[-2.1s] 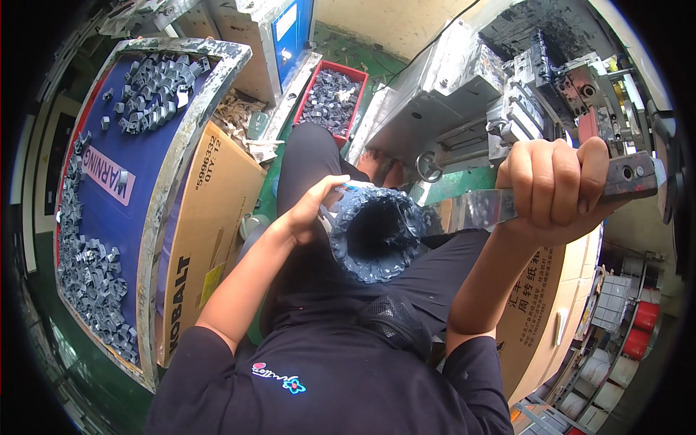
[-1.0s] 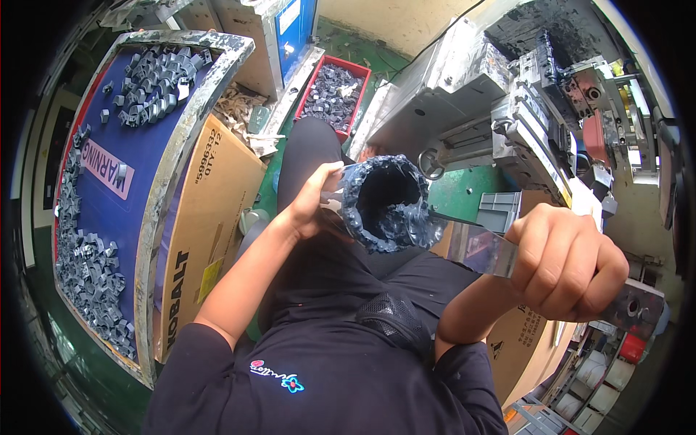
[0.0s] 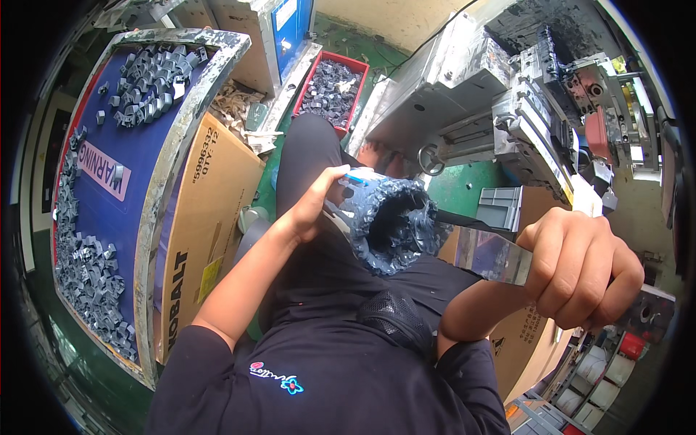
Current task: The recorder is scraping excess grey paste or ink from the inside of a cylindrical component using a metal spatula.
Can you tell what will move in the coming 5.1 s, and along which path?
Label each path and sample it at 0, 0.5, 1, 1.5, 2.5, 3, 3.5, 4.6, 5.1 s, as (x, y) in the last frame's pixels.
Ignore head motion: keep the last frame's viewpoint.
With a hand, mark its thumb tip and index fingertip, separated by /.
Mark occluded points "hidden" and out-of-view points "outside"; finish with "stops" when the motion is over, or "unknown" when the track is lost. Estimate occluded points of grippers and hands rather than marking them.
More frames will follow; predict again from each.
cylindrical can coated with grey paste: (384, 221) (381, 228) (383, 233) (383, 231) (383, 221) (385, 217) (383, 213) (371, 199) (373, 199)
long metal spatula with dark handle: (487, 254) (489, 247) (484, 254) (489, 246) (492, 237) (489, 231) (493, 212) (498, 230) (510, 248)
left hand: (345, 167)/(373, 176) (349, 171)/(376, 180) (354, 176)/(379, 183) (353, 175)/(378, 181) (345, 169)/(375, 173) (341, 165)/(369, 167) (336, 163)/(369, 167) (322, 155)/(364, 161) (325, 155)/(368, 157)
right hand: (585, 320)/(591, 315) (592, 300)/(599, 293) (584, 318)/(591, 310) (585, 295)/(590, 294) (639, 288)/(602, 266) (633, 299)/(604, 250) (646, 252)/(642, 175) unknown

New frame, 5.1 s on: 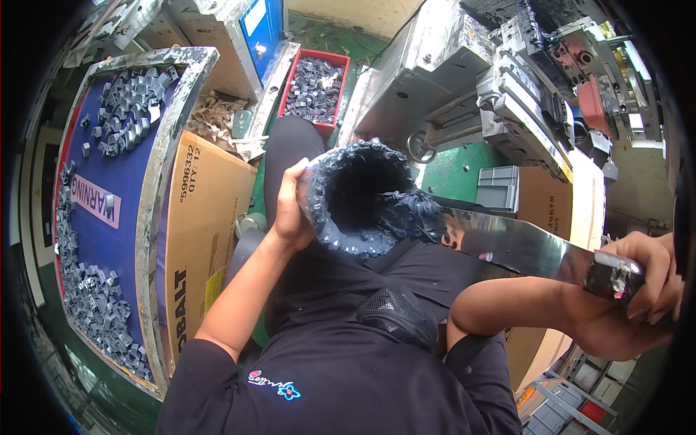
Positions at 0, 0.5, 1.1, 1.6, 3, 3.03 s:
cylindrical can coated with grey paste: (359, 198) (365, 206) (358, 206) (361, 207) (341, 220) (339, 220)
long metal spatula with dark handle: (506, 241) (497, 242) (482, 244) (490, 270) (487, 260) (487, 262)
left hand: (305, 159)/(350, 155) (310, 161)/(351, 162) (302, 162)/(348, 158) (312, 161)/(351, 162) (311, 173)/(341, 156) (313, 174)/(341, 157)

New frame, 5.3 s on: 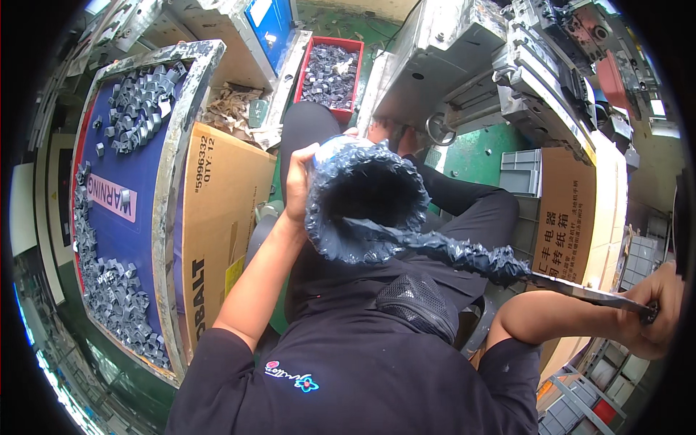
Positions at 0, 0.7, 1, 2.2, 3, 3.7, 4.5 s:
cylindrical can coated with grey paste: (364, 201) (368, 198) (369, 196) (364, 182) (368, 188) (369, 193) (372, 195)
long metal spatula with dark handle: hidden hidden (532, 284) (517, 239) (520, 237) (506, 189) (528, 205)
left hand: (328, 148)/(359, 132) (318, 147)/(361, 137) (321, 147)/(362, 138) (313, 150)/(347, 142) (313, 156)/(347, 150) (333, 154)/(369, 151) (325, 154)/(365, 154)

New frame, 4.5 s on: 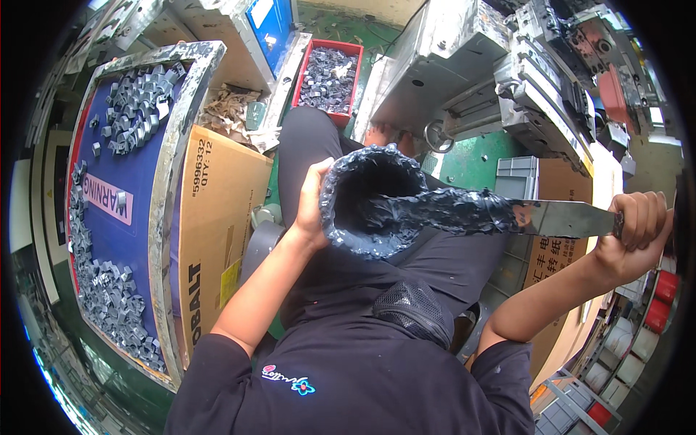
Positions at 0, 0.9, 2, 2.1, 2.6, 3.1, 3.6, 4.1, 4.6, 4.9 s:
cylindrical can coated with grey paste: (372, 202) (387, 212) (381, 204) (384, 205) (391, 210) (394, 209) (393, 207) (386, 203) stops
long metal spatula with dark handle: (527, 216) (560, 228) (565, 231) (562, 230) (539, 218) (565, 225) (574, 230) (574, 228) (551, 211) (556, 203)
left hand: (327, 160)/(367, 162) (342, 161)/(379, 161) (339, 163)/(371, 163) (338, 162)/(372, 165) (341, 160)/(379, 166) (346, 164)/(378, 171) (345, 163)/(376, 171) (341, 164)/(371, 166) stops

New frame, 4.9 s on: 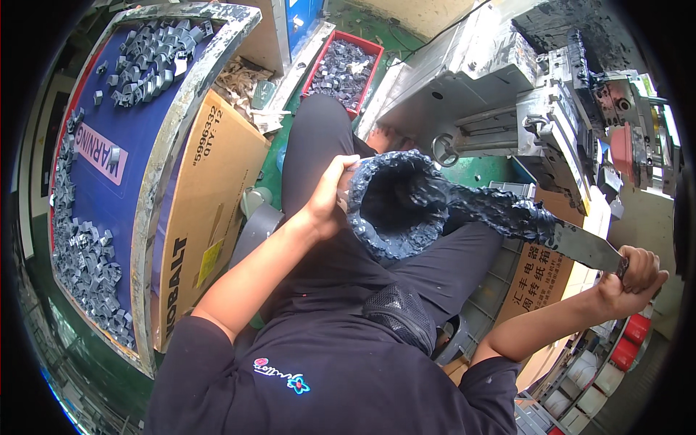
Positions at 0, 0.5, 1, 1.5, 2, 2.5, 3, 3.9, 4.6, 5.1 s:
cylindrical can coated with grey paste: (397, 203) (397, 205) (396, 200) (395, 210) (395, 208) (396, 205) (396, 205) (381, 196) (378, 187) (379, 197)
long metal spatula with dark handle: (549, 232) (559, 245) (553, 259) (531, 272) (534, 287) (538, 286) (531, 283) (511, 248) (510, 236) (509, 228)
left hand: (355, 160)/(386, 167) (355, 162)/(383, 168) (355, 160)/(383, 162) (354, 156)/(387, 167) (355, 158)/(388, 169) (354, 159)/(386, 170) (353, 158)/(385, 170) (345, 154)/(379, 162) (343, 154)/(373, 159) (346, 150)/(384, 161)
right hand: (663, 266)/(643, 287) (664, 292)/(645, 306) (667, 295)/(645, 306) (664, 305)/(642, 312) (661, 316)/(641, 322) (660, 328)/(646, 330) (662, 313)/(642, 321) (658, 261)/(646, 272) (657, 254)/(642, 270) (658, 248)/(640, 264)

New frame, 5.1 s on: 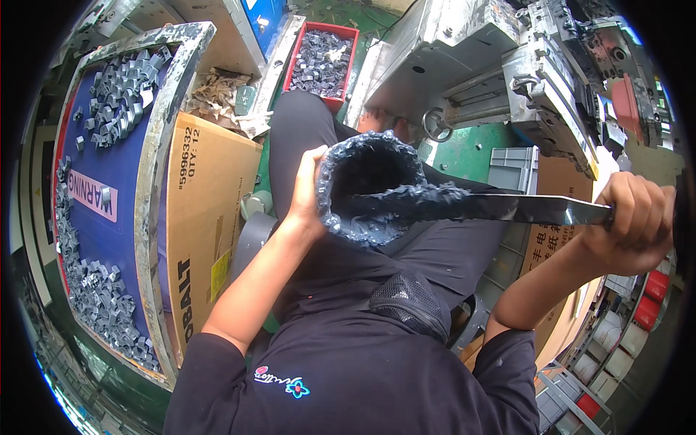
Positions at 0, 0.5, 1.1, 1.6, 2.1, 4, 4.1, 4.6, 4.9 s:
cylindrical can coated with grey paste: (370, 188) (381, 202) (386, 203) (382, 199) (379, 196) (382, 186) (381, 187) (386, 183) (385, 180)
long metal spatula with dark handle: (511, 208) (552, 193) (570, 208) (576, 211) (575, 215) (543, 207) (543, 207) (555, 210) (563, 215)
left hand: (327, 145)/(369, 149) (329, 149)/(374, 156) (335, 147)/(382, 156) (334, 149)/(376, 155) (336, 150)/(378, 157) (336, 151)/(366, 150) (337, 151)/(367, 151) (336, 153)/(360, 151) (343, 155)/(365, 155)

